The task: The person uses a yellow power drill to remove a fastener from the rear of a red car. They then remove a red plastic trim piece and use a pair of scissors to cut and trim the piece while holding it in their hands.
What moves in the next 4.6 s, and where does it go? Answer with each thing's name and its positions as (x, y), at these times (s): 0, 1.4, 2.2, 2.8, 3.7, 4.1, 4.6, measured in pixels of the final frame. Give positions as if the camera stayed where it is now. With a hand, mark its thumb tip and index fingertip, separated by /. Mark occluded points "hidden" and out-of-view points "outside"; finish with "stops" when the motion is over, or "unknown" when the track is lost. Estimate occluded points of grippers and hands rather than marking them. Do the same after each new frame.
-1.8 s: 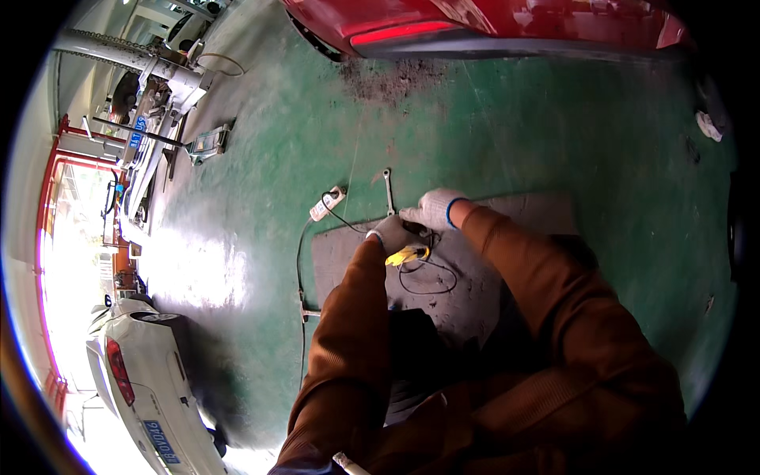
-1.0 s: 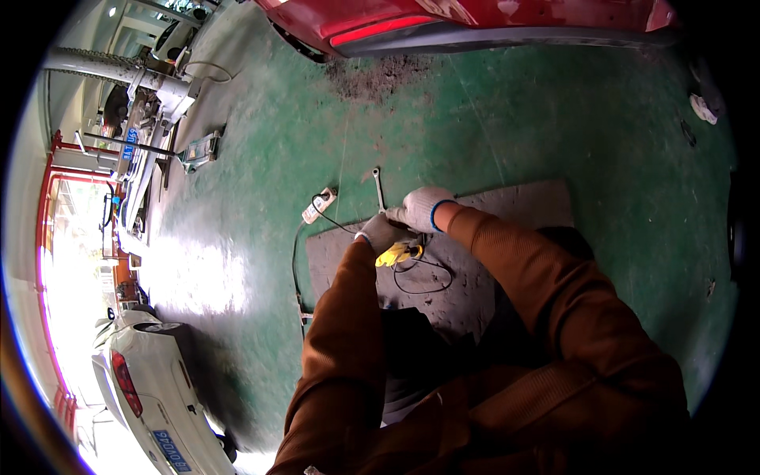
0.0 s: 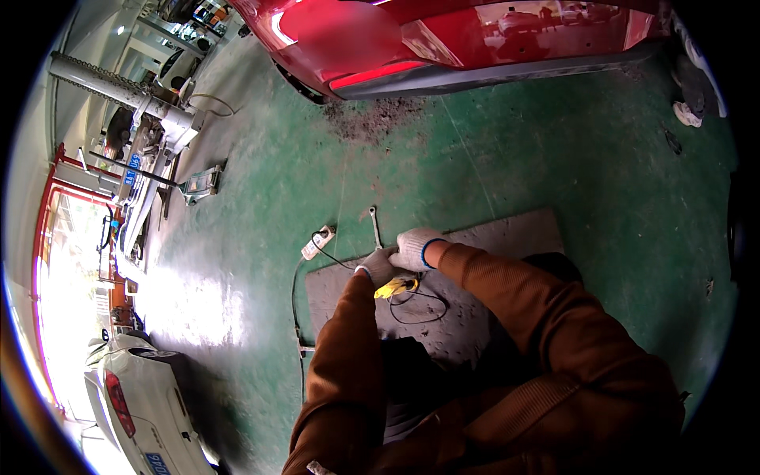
left hand: (413, 275)/(412, 263) (411, 251)/(400, 241) (409, 245)/(406, 235) (410, 257)/(408, 253) (421, 256)/(419, 245) (419, 254)/(414, 247) (417, 260)/(413, 251)
right hand: (385, 253)/(410, 253) (397, 225)/(396, 218) (402, 227)/(400, 219) (399, 244)/(394, 218) (394, 241)/(407, 238) (394, 247)/(405, 242) (387, 248)/(403, 244)

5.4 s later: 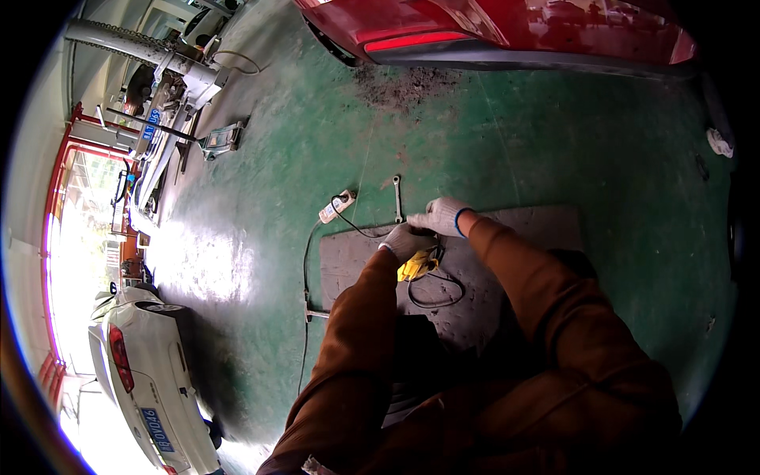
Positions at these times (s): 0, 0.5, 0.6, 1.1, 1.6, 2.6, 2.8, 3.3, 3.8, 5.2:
left hand: (436, 242)/(435, 229) (427, 236)/(426, 229) (428, 236)/(426, 228) (433, 233)/(433, 224) (433, 231)/(431, 223) (439, 229)/(436, 219) (442, 231)/(440, 221) (441, 227)/(441, 221) (440, 231)/(438, 222) (440, 222)/(436, 216)
right hand: (415, 224)/(432, 219) (415, 202)/(418, 206) (416, 198)/(420, 201) (415, 216)/(414, 215) (421, 198)/(417, 205) (416, 219)/(424, 211) (416, 219)/(429, 211) (416, 217)/(425, 213) (417, 218)/(426, 209) (424, 193)/(423, 201)

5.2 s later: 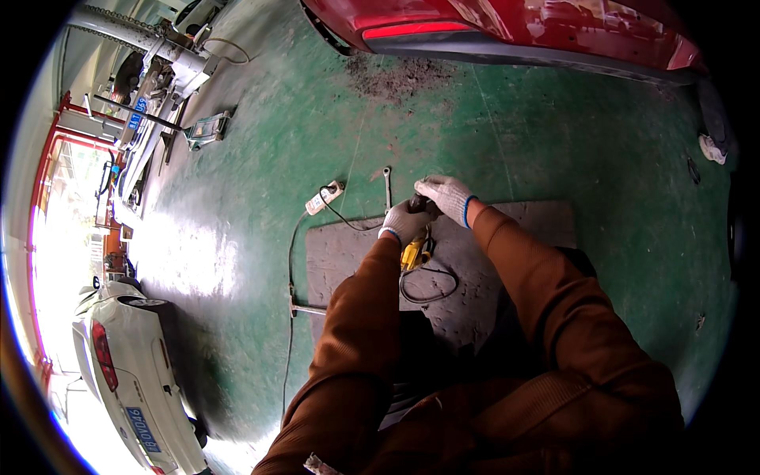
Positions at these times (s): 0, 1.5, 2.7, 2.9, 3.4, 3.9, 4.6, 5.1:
yellow power drill: (413, 247) (403, 257) (460, 265) (468, 270) (394, 286) (105, 319) hidden hidden
left hand: (434, 214)/(429, 209) (417, 232)/(423, 221) (502, 245)/(499, 247) (510, 251)/(506, 253) (364, 242)/(378, 248) (81, 239)/(109, 235) unknown
right hand: (419, 184)/(417, 193) (397, 215)/(411, 210) (498, 230)/(511, 235) (511, 234)/(523, 244) (461, 300)/(463, 271) (133, 408)/(134, 327) unknown

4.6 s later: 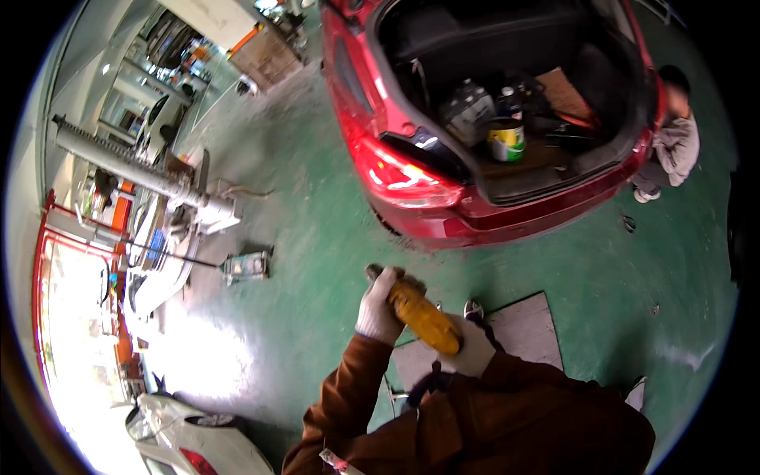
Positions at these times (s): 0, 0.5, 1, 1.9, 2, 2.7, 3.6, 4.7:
yellow power drill: (422, 316) (432, 233) (415, 214) (409, 184) stops
left hand: (384, 269)/(402, 270) (416, 173)/(429, 184) (433, 164)/(439, 178) (422, 144)/(428, 152) stops
right hand: (439, 351)/(441, 316) (436, 282)/(454, 246) (393, 256)/(429, 232) (384, 223)/(424, 205) (384, 223)/(424, 205) (388, 218)/(423, 208) (390, 218)/(428, 209) (391, 216)/(430, 206)

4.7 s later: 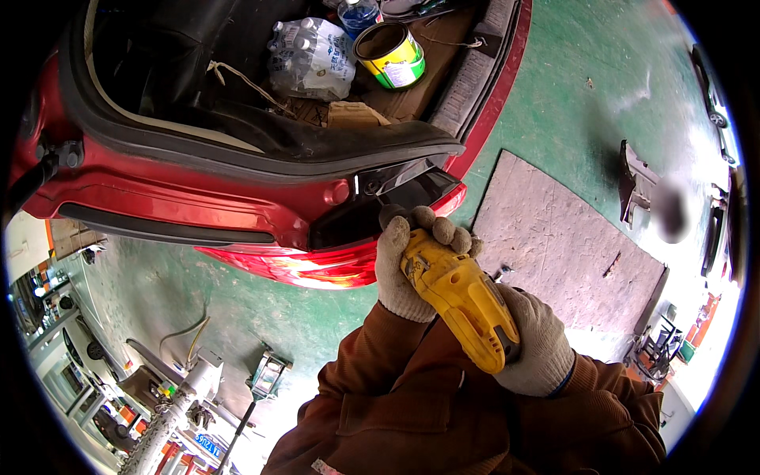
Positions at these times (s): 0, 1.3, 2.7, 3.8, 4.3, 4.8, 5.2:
yellow power drill: (456, 294) (458, 294) (450, 267) (478, 231) (466, 248) stops
left hand: (391, 221)/(429, 217) (389, 220)/(431, 217) (392, 198)/(418, 204) (410, 173)/(432, 173) (409, 186)/(425, 187) (408, 189)/(429, 198) (405, 187)/(428, 196)
right hand: (478, 348)/(494, 287) (481, 346)/(494, 286) (476, 324)/(483, 274) (505, 282)/(496, 255) (491, 299)/(488, 266) stops

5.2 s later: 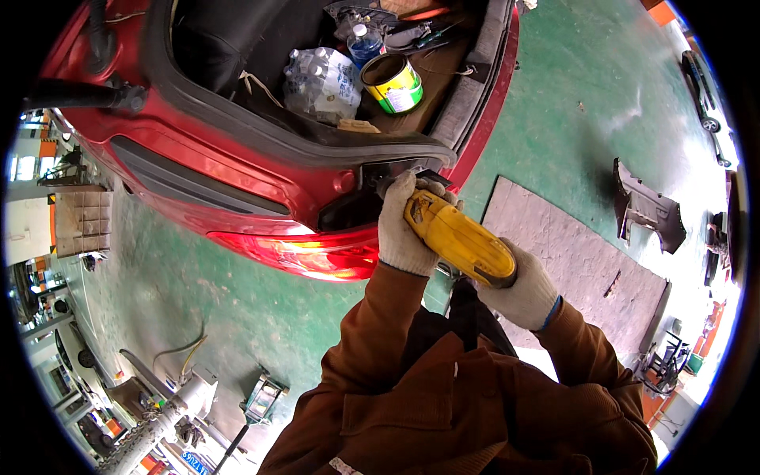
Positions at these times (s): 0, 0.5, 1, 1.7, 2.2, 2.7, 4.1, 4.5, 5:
yellow power drill: (456, 235) (460, 239) (461, 238) (469, 245) (588, 300) (611, 292) (542, 297) (552, 279) (552, 279)
left hand: (403, 177)/(423, 186) (398, 177)/(423, 183) (404, 176)/(425, 185) (403, 179)/(425, 190) (505, 249)/(511, 247) (390, 202)/(374, 182) (304, 193)/(271, 170) (267, 191)/(235, 191) (303, 193)/(279, 178)
right hand: (483, 285)/(481, 255) (482, 286)/(479, 258) (483, 285)/(480, 256) (481, 290)/(479, 259) (518, 319)/(512, 303) (561, 293)/(555, 293) (505, 319)/(503, 329) (499, 296)/(499, 303) (504, 288)/(503, 288)

